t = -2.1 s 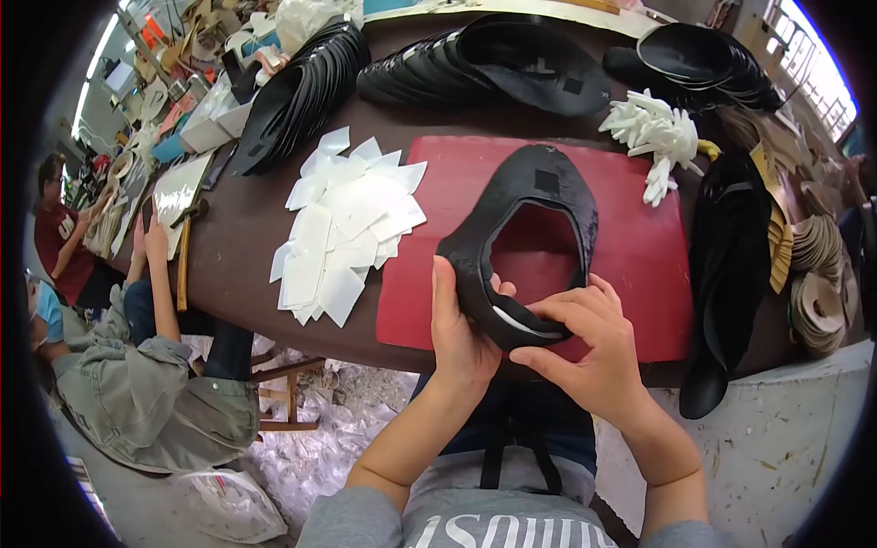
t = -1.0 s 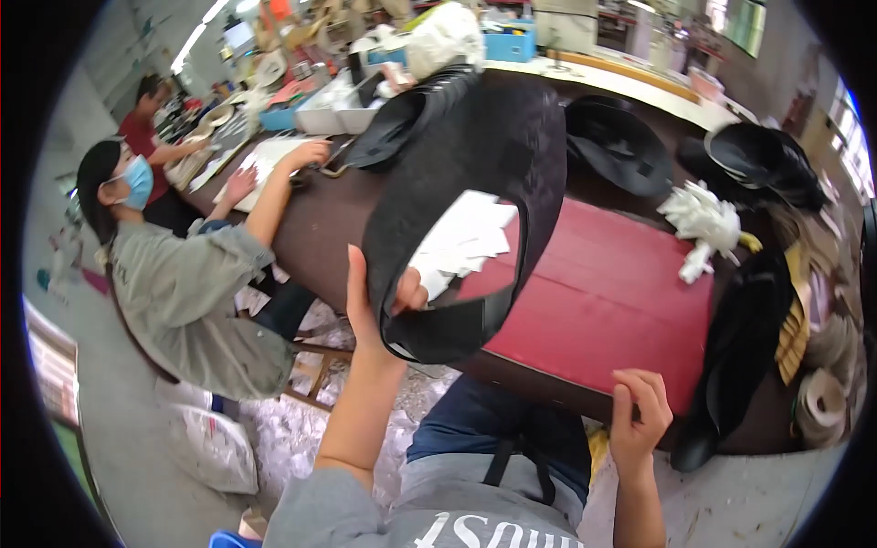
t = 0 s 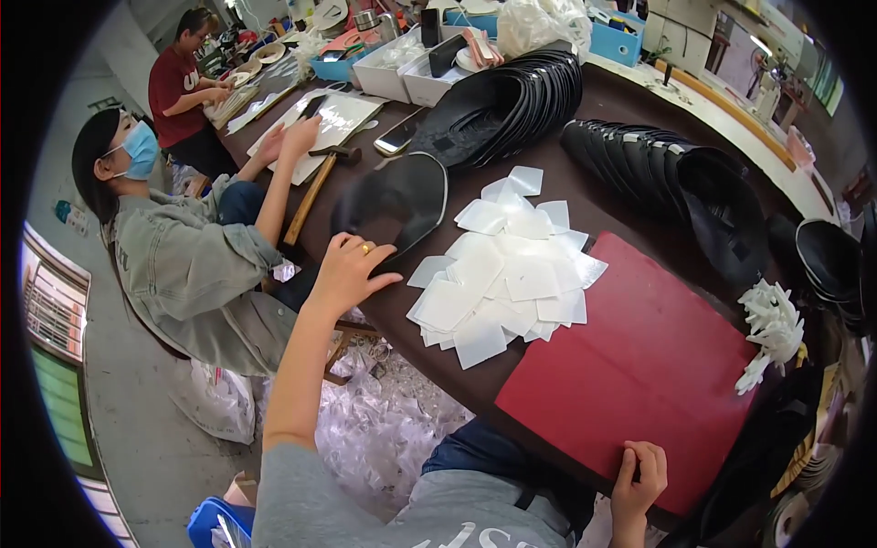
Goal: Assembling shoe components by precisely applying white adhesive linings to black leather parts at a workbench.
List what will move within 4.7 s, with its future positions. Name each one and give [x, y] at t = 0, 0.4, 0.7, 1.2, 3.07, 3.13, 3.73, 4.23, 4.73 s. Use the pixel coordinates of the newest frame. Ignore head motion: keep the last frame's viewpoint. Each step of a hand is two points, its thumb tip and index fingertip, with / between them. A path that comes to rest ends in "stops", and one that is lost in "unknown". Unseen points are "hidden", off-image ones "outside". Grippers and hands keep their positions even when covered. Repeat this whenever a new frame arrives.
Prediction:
black leather shoe upper: [391, 205] [398, 216] [409, 200] [428, 198] [438, 282] [442, 282] [464, 274] [477, 275] [467, 273]
grey shoe upper with white toe cap: [722, 216] [722, 216] [722, 216] [795, 175] [661, 366] stops
left hand: [389, 264]/[386, 250] [360, 275]/[366, 261] [370, 266]/[377, 247] [457, 292]/[466, 251] [418, 314]/[448, 282] [417, 320]/[447, 287] [399, 300]/[421, 288] [391, 301]/[401, 321] [371, 312]/[394, 342]
right hand: [628, 452]/[628, 446] [685, 384]/[686, 371] [728, 262]/[738, 241] [841, 223]/[839, 195] [488, 389]/[499, 360] [488, 388]/[498, 361] [520, 340]/[527, 305] [468, 408]/[471, 401] [447, 417]/[443, 408]

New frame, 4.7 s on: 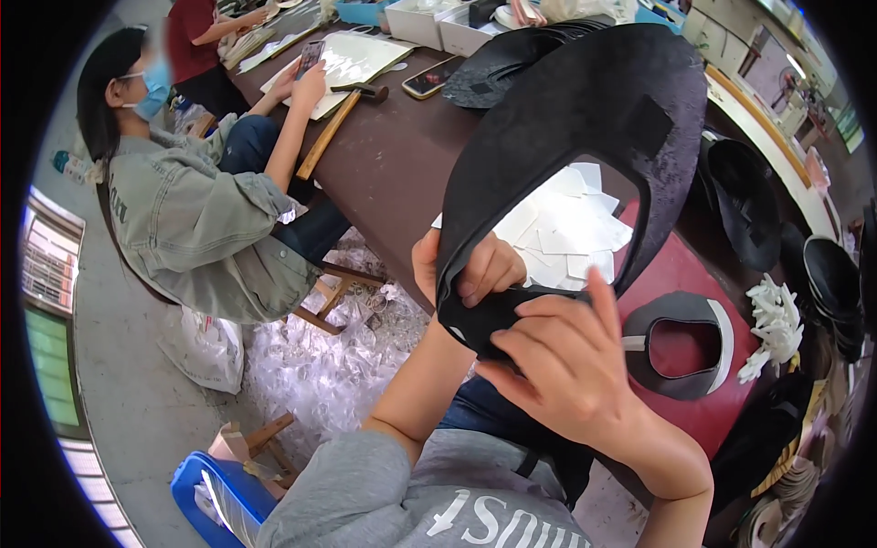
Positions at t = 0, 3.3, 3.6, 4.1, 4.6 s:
black leather shoe upper: [569, 178] [474, 146] stops
grey shoe upper with white toe cap: [677, 345] [677, 345] [677, 345] [699, 321] [754, 303]
white notched adhesive lining: hidden [509, 197] [573, 199] [686, 310] [803, 357]
translucent backing film: hidden [471, 193] [490, 62] hidden hidden
left hand: [423, 227]/[453, 261] [459, 183]/[458, 182] [462, 120]/[465, 105] [631, 338]/[641, 324] [765, 365]/[786, 335]
right hand: [501, 357]/[504, 343] [520, 256]/[506, 235] [545, 219]/[545, 211] [687, 371]/[683, 371] [782, 391]/[800, 376]

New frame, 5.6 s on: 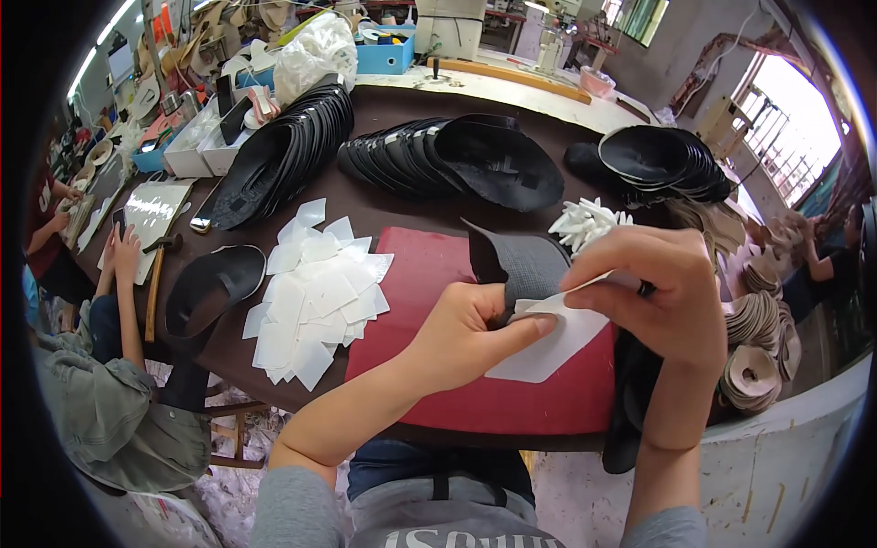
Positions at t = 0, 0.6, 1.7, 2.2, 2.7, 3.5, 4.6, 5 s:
grey shoe upper with white toe cap: [518, 267] [494, 242] [494, 233] [477, 241] [449, 253] [442, 249] [423, 256] [456, 222]
white notched adhesive lining: [555, 333] [530, 304] [529, 358] [567, 271] [506, 275] [506, 267] [471, 290] [496, 292]
left hand: [543, 320]/[539, 323] [537, 313]/[528, 316] [454, 177]/[500, 190] [480, 275]/[492, 241] [436, 318]/[478, 272] [441, 281]/[485, 270] [482, 297]/[478, 291] [483, 285]/[472, 263]
right hand: [588, 276]/[588, 246] [576, 274]/[574, 241] [563, 364]/[557, 371] [579, 271]/[616, 236] [523, 276]/[563, 247] [525, 269]/[562, 242] [540, 261]/[529, 258] [537, 290]/[530, 288]

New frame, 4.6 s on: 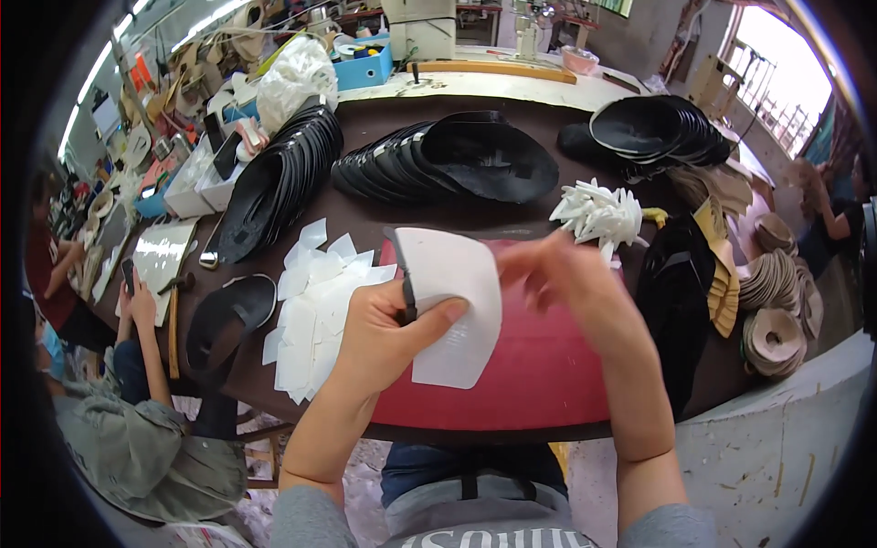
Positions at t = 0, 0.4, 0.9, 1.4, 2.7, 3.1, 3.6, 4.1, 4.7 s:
grey shoe upper with white toe cap: [408, 274] [452, 234] [432, 232] [426, 277] [405, 290] [404, 323] [432, 316] [429, 323] [422, 317]
white notched adhesive lining: [452, 304] [479, 302] [460, 309] [462, 350] [424, 349] [457, 329] [431, 352] [424, 354] [408, 345]
left hand: [462, 310]/[460, 303] [467, 296]/[454, 276] [471, 282]/[462, 231] [429, 298]/[452, 278] [426, 321]/[436, 315] [400, 345]/[395, 313] [404, 350]/[411, 318] [406, 342]/[412, 324] [390, 365]/[386, 334]
right hand: [515, 266]/[505, 265] [519, 294]/[513, 293] [496, 306]/[500, 300] [472, 292]/[471, 274] [443, 296]/[449, 297] [462, 304]/[475, 283] [481, 297]/[475, 314] [466, 315]/[463, 313] [457, 311]/[454, 305]

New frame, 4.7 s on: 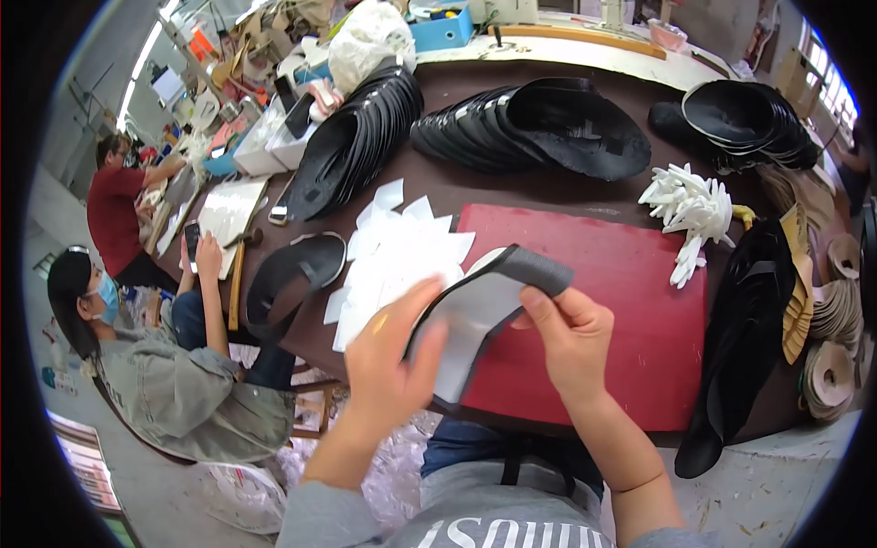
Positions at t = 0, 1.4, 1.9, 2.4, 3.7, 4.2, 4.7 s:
grey shoe upper with white toe cap: [486, 299] [529, 339] [545, 243] [575, 253] [619, 294] [647, 307] [650, 308]
white notched adhesive lining: [469, 326] hidden hidden hidden hidden [633, 335] [631, 340]
white foam strip: hidden hidden [683, 245] [667, 248] [687, 263] [638, 331] [634, 309]
left hand: [446, 344]/[447, 312] [551, 318]/[554, 292] [502, 259]/[508, 250] [554, 294]/[566, 278] [639, 277]/[656, 247] [611, 315]/[624, 301] [618, 311]/[633, 299]
right hand: [524, 297]/[523, 290] [604, 296]/[590, 309] [701, 248]/[706, 241] [670, 251]/[680, 237] [704, 265]/[701, 252] [659, 333]/[671, 314] [653, 315]/[668, 306]

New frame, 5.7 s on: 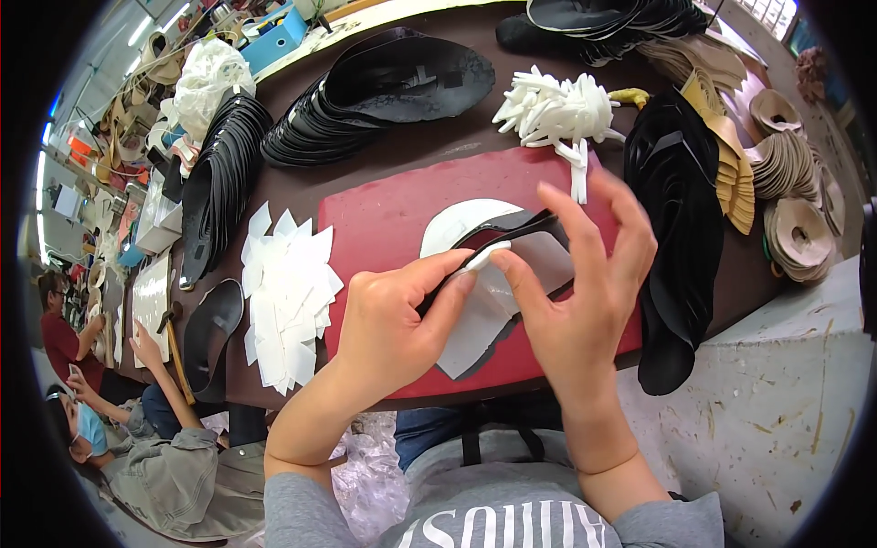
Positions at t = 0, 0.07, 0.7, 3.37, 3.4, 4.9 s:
grey shoe upper with white toe cap: [493, 267] [490, 266] [473, 285] [447, 274] stops
white notched adhesive lining: [491, 304] [488, 303] [468, 316] [431, 196] stops
white foam strip: [485, 255] [485, 255] [446, 252] hidden hidden hidden
black shoe lining piece: [674, 244] [674, 244] [674, 244] [691, 276] [687, 281] [471, 299]
left hand: [458, 285]/[468, 257] [457, 289]/[465, 258] [416, 305]/[416, 264] [610, 382]/[600, 377] [628, 379]/[610, 378] [426, 360]/[408, 338]
right hand: [520, 240]/[536, 218] [527, 231]/[544, 209] [458, 277]/[446, 271] [714, 314]/[722, 300] [716, 314]/[724, 299] [507, 348]/[521, 301]

